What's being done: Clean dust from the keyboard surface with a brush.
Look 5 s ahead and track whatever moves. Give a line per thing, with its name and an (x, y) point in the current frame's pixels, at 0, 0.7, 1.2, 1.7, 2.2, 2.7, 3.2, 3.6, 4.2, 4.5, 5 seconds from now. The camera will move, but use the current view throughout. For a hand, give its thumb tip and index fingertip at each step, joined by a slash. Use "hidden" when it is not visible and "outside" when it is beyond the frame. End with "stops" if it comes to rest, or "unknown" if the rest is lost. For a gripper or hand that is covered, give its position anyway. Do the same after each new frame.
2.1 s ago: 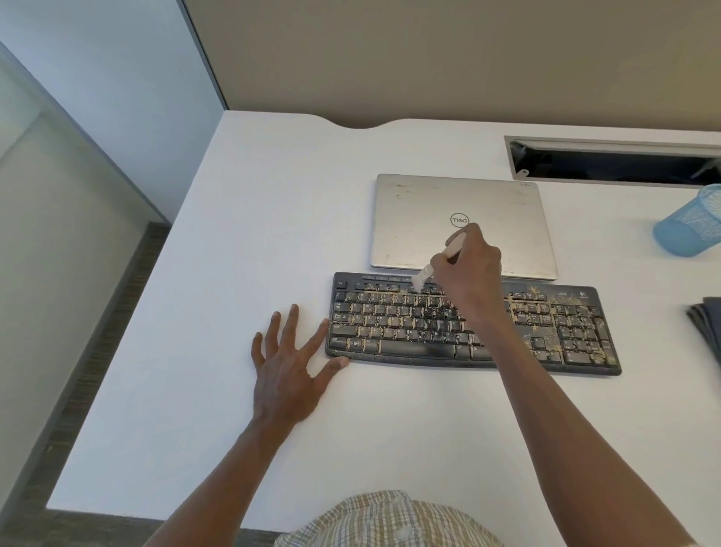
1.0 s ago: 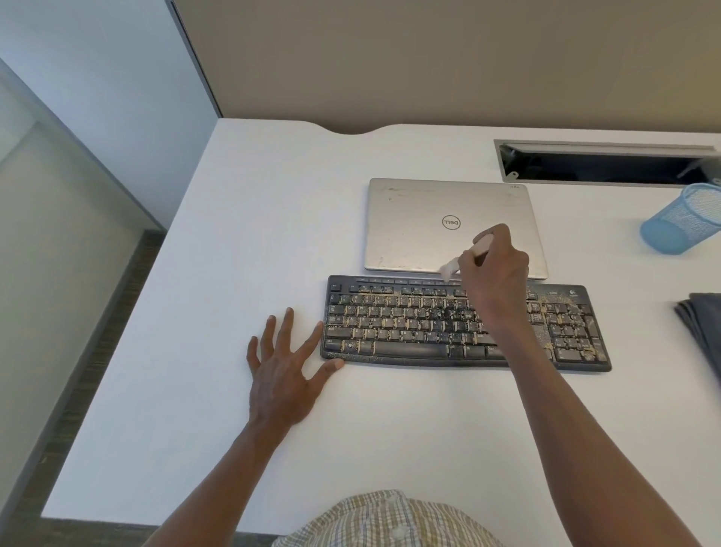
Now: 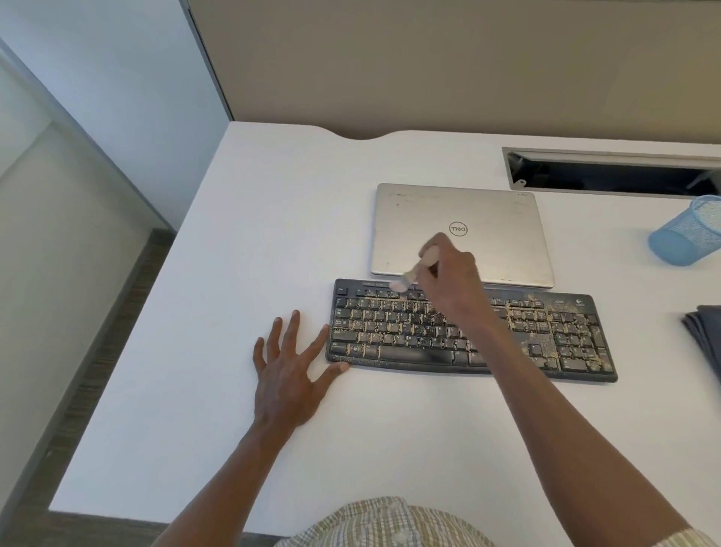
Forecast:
small wooden-handled brush: (416, 271) (488, 275) (530, 281) (476, 284) (373, 263) (373, 264) (384, 276) (390, 276) (387, 277) (376, 275) (373, 274)
right hand: (423, 265)/(424, 256) (498, 267)/(504, 259) (544, 275)/(550, 269) (487, 279)/(498, 275) (381, 256)/(385, 247) (378, 260)/(381, 251) (389, 269)/(395, 259) (397, 268)/(404, 261) (391, 270)/(399, 262) (381, 269)/(387, 260) (379, 267)/(385, 259)

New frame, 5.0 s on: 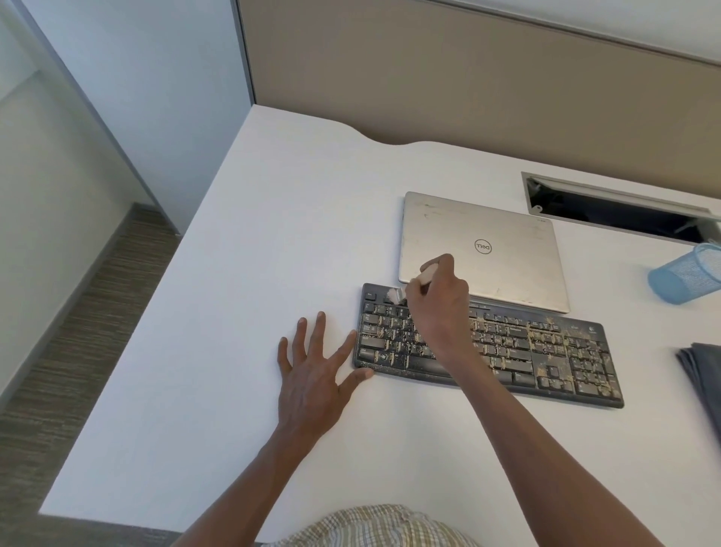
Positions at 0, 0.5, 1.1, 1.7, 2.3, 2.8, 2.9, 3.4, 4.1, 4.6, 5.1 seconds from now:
small wooden-handled brush: (413, 284) (418, 280) (431, 291) (439, 285) (446, 285) (445, 286) (443, 289) (460, 289) (446, 287) (426, 289) (437, 288)
right hand: (420, 278)/(427, 271) (424, 276)/(432, 268) (435, 284)/(446, 277) (445, 279)/(452, 272) (453, 280)/(461, 273) (452, 281)/(458, 274) (452, 282)/(457, 274) (468, 284)/(478, 277) (452, 281)/(457, 273) (434, 285)/(426, 277) (447, 282)/(439, 277)

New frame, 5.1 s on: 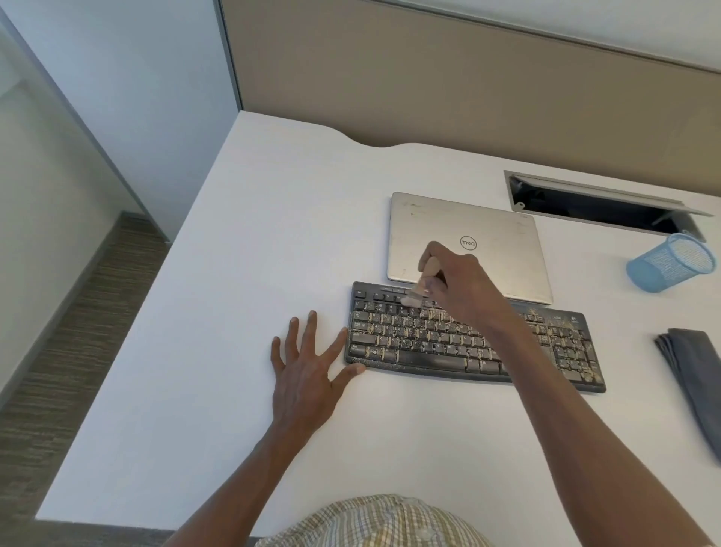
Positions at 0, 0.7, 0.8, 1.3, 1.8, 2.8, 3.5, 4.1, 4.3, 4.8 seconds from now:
small wooden-handled brush: (424, 283) (384, 281) (394, 285) (444, 276) (453, 289) (462, 286) (451, 289) (469, 291) stops
right hand: (432, 277)/(425, 272) (393, 276)/(386, 268) (404, 281)/(398, 275) (452, 271)/(458, 262) (458, 283)/(467, 276) (469, 281)/(476, 272) (456, 283)/(461, 275) (476, 285)/(483, 278) stops

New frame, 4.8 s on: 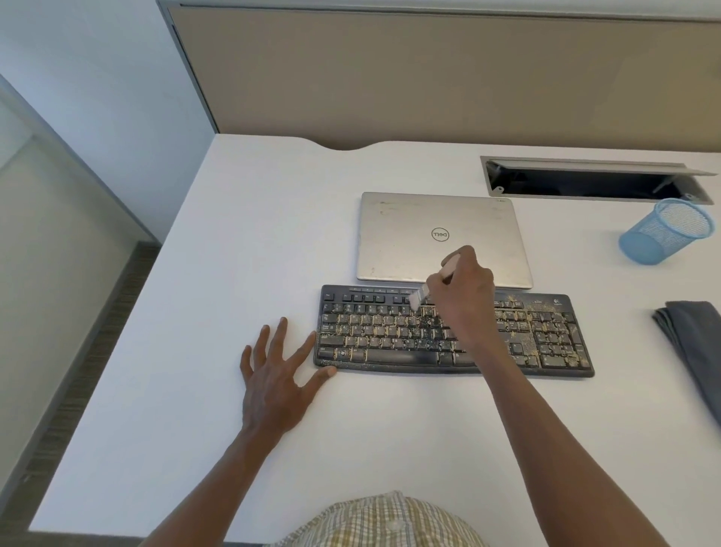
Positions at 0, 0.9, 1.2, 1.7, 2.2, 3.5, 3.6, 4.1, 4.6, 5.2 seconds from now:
small wooden-handled brush: (435, 281) (449, 275) (447, 276) (448, 282) (465, 282) (417, 290) (430, 290) (447, 292) (423, 290) (418, 272)
right hand: (440, 274)/(448, 266) (457, 270)/(464, 262) (455, 272)/(460, 264) (454, 276)/(460, 268) (473, 274)/(479, 267) (430, 284)/(422, 282) (445, 284)/(435, 281) (460, 286)/(452, 286) (434, 285)/(426, 283) (423, 264)/(429, 256)

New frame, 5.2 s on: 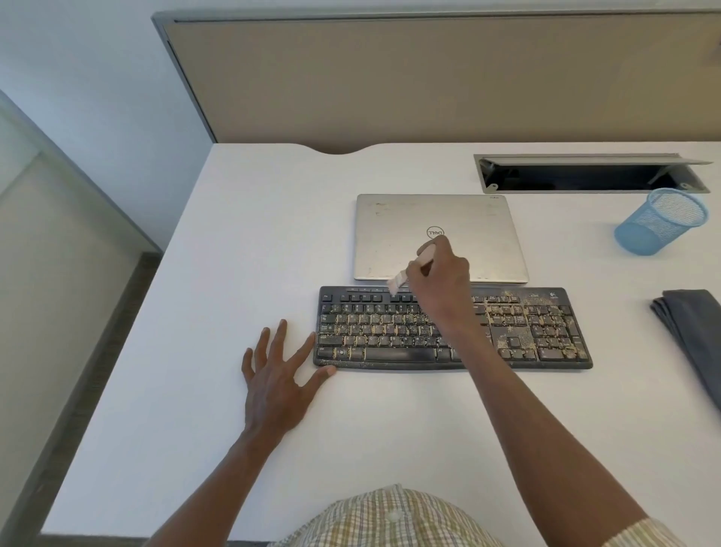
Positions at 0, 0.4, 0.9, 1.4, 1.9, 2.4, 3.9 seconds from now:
small wooden-handled brush: (412, 270) (399, 275) (401, 288) (423, 284) (459, 267) (460, 285) (466, 279)
right hand: (417, 262)/(422, 254) (403, 268)/(407, 262) (415, 282)/(404, 280) (434, 279)/(427, 276) (466, 261)/(471, 254) (466, 276)/(471, 271) (475, 275)/(480, 268)

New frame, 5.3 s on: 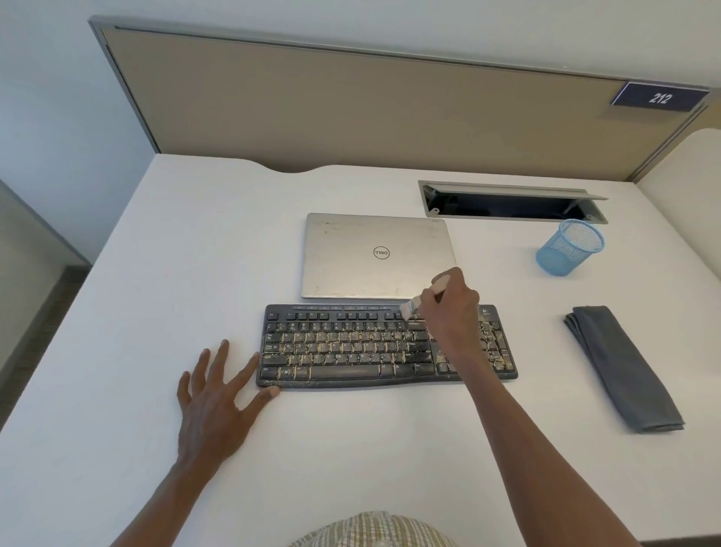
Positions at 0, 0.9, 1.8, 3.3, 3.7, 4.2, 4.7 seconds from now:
small wooden-handled brush: (426, 295) (435, 294) (441, 297) (403, 306) stops
right hand: (434, 291)/(438, 287) (442, 290)/(445, 286) (450, 291)/(454, 287) (415, 301)/(408, 300) (417, 300)/(409, 300) (420, 303)/(414, 301) (415, 301)/(406, 300)

